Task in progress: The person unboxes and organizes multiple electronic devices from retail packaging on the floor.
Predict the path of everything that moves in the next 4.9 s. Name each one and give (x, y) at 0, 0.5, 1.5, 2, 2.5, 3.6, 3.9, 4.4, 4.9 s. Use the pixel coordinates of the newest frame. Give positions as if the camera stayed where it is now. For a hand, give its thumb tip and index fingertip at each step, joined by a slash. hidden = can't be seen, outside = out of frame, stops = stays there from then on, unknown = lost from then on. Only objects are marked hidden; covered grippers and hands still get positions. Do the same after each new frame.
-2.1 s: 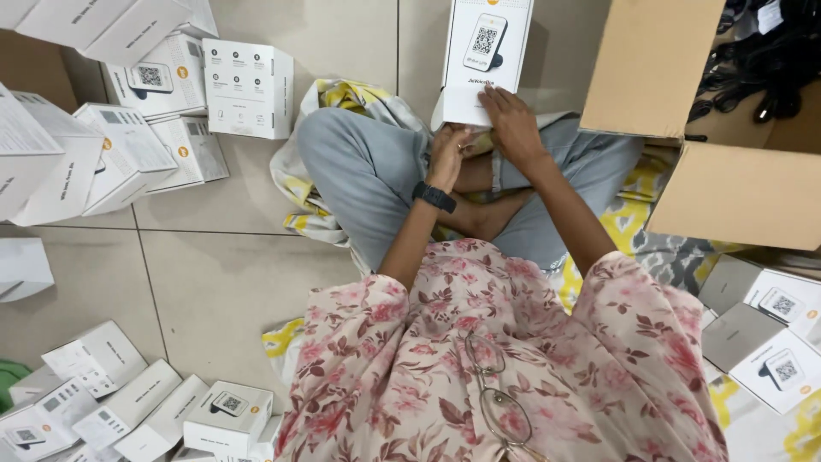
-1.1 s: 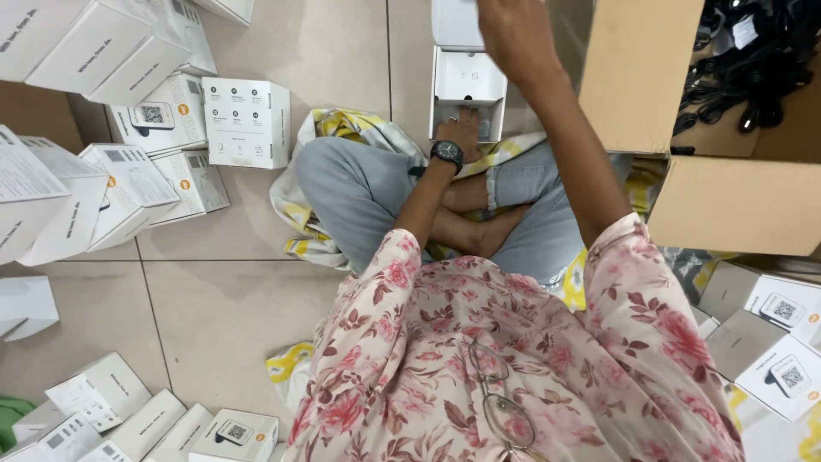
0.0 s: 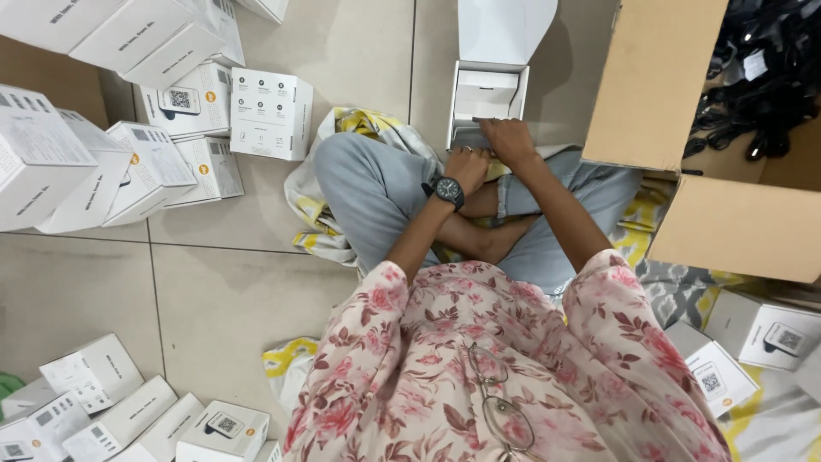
power adapter in translucent wrap: hidden hidden hidden hidden hidden (494, 129) (499, 146) (483, 142) (496, 102)
left hand: (482, 165)/(479, 164) (472, 143)/(475, 131) (662, 172)/(661, 162) (658, 176)/(655, 167) (662, 176)/(663, 167) (496, 141)/(488, 101) (495, 161)/(489, 115) (488, 156)/(473, 135) (459, 102)/(461, 101)
right hand: (489, 142)/(488, 130) (478, 166)/(480, 145) unknown

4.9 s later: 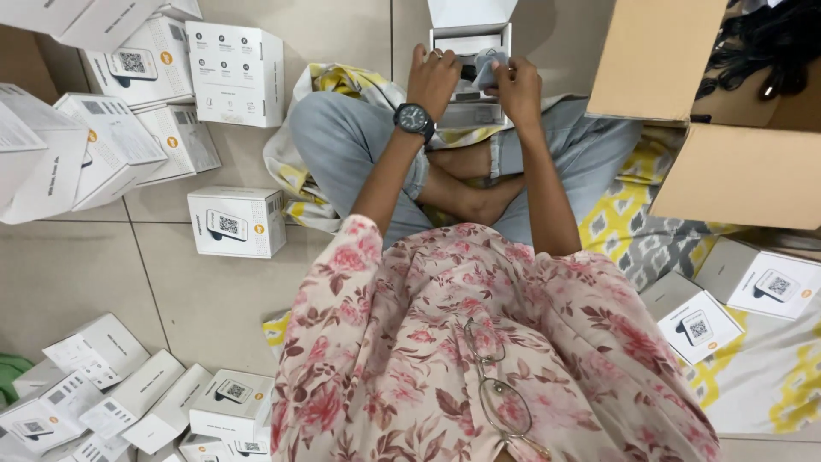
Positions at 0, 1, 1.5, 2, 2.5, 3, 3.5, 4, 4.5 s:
white retail box with QR device picture: (470, 77) (474, 90) (475, 90) (480, 83) (478, 91) (476, 92) (471, 98) (469, 99) (474, 92)
power adapter in translucent wrap: (489, 68) (472, 80) (470, 76) (475, 77) (475, 77) (475, 77) hidden hidden hidden
left hand: (448, 70)/(451, 67) (443, 81)/(464, 46) (446, 72)/(464, 49) (468, 71)/(464, 50) (469, 76)/(463, 59) (464, 77)/(454, 47) (453, 67)/(453, 52) (449, 127)/(473, 46) (468, 90)/(459, 17)
right hand: (496, 61)/(500, 70) (473, 80)/(479, 73) (477, 94)/(478, 79) (474, 126)/(475, 109) (485, 95)/(480, 89) (487, 102)/(476, 98) (484, 77)/(491, 65) (496, 81)/(520, 41) (504, 41)/(535, 11)

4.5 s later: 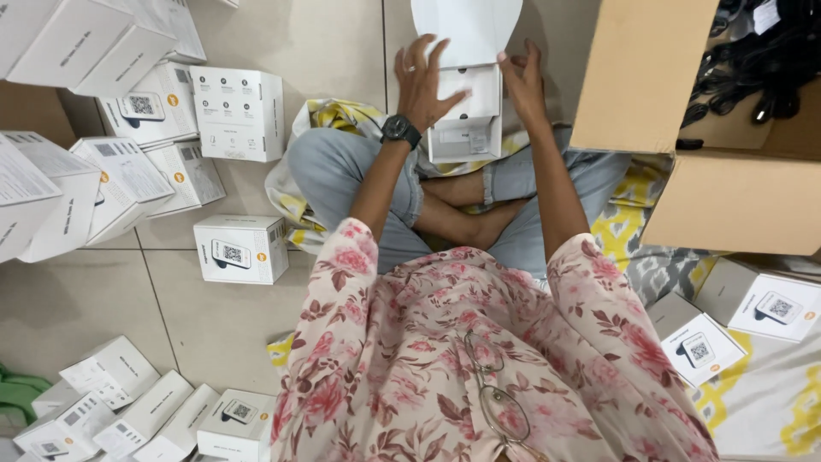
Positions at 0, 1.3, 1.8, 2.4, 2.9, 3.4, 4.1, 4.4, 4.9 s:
white retail box with QR device picture: (464, 112) (462, 104) (451, 91) (465, 83) (486, 68) (531, 138) (758, 380) hidden hidden
left hand: (460, 108)/(447, 40) (399, 105)/(387, 80) (436, 102)/(411, 91) (425, 53)/(437, 59) (457, 61)/(442, 38) (461, 180)/(454, 154) (583, 325)/(604, 304) (219, 246)/(214, 229) (199, 278)/(209, 282)
right hand: (494, 61)/(525, 30) (535, 143)/(544, 117) (474, 109)/(492, 88) (517, 60)/(501, 98) (502, 81)/(535, 37) (531, 236)/(544, 231) (721, 333)/(752, 334) (431, 256)/(430, 238) (267, 276)/(268, 245)

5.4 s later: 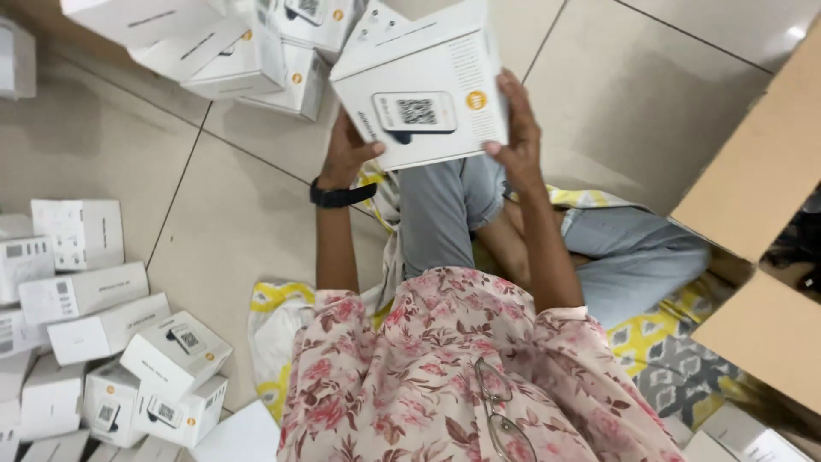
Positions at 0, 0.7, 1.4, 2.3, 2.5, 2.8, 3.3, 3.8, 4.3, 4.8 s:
white retail box with QR device picture: (421, 96) (603, 148) (612, 138) (601, 155) (604, 154) (603, 157) (588, 156) (600, 147) (594, 147) (592, 147)
left hand: (384, 146)/(369, 99) (560, 190)/(552, 185) (576, 197)/(587, 174) (573, 202)/(575, 172) (578, 205)/(582, 167) (577, 211)/(579, 173) (577, 214)/(571, 166) (592, 199)/(583, 163) (580, 198)/(581, 157) (578, 193)/(568, 185)
right hand: (486, 145)/(500, 80) (568, 218)/(593, 166) (623, 172)/(616, 163) (672, 135)/(680, 133) (680, 133)/(691, 132) (676, 134)/(685, 129) unknown

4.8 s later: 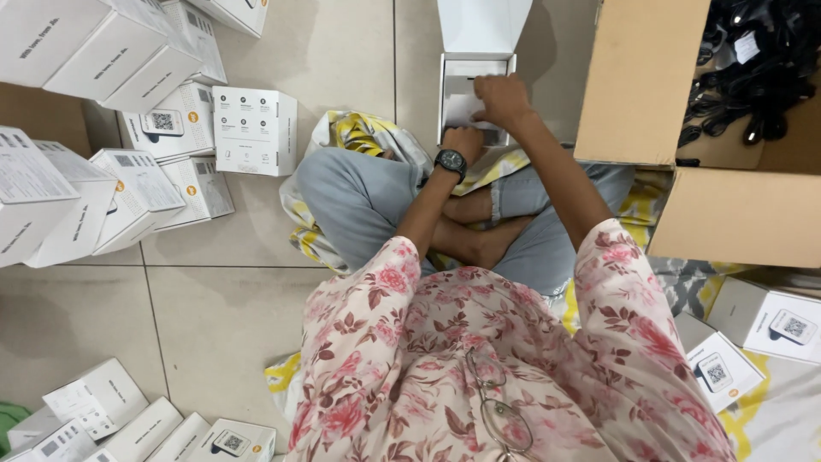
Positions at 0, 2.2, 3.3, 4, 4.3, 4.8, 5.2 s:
white retail box with QR device picture: (476, 101) (508, 118) stops
coiled black cable: hidden hidden (473, 133) (506, 125) (506, 125) (506, 125) hidden
power adapter in translucent wrap: hidden hidden (551, 136) (532, 163) (524, 168) (501, 163) (499, 119)
left hand: (487, 149)/(476, 145) (665, 168)/(663, 158) (479, 147)/(476, 142) (528, 174)/(532, 136) (528, 186)/(531, 137) (504, 170)/(491, 165) (468, 117)/(481, 85)

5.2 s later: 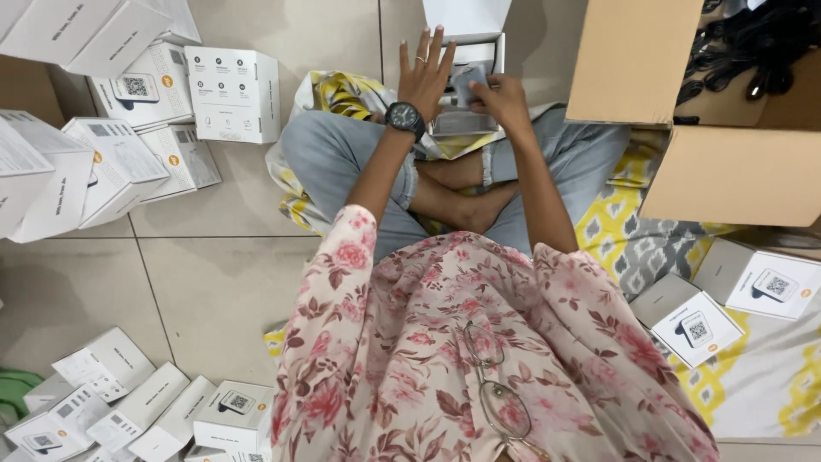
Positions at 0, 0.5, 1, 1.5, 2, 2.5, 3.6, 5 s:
white retail box with QR device picture: (464, 85) (470, 82) (470, 83) (473, 78) (472, 87) (461, 81) (458, 103) (474, 72)
left hand: (435, 83)/(446, 46) (447, 73)/(463, 30) (454, 68)/(459, 47) (453, 61)/(457, 45) (440, 80)/(464, 49) (454, 79)/(457, 49) (436, 34)/(405, 1) (441, 84)/(421, 52)
right hand: (473, 83)/(480, 84) (469, 81)/(474, 83) (472, 84)/(482, 79) (475, 91)/(482, 67) (480, 90)/(476, 87) (470, 118)/(466, 111) (498, 3)/outside (503, 79)/(498, 80)

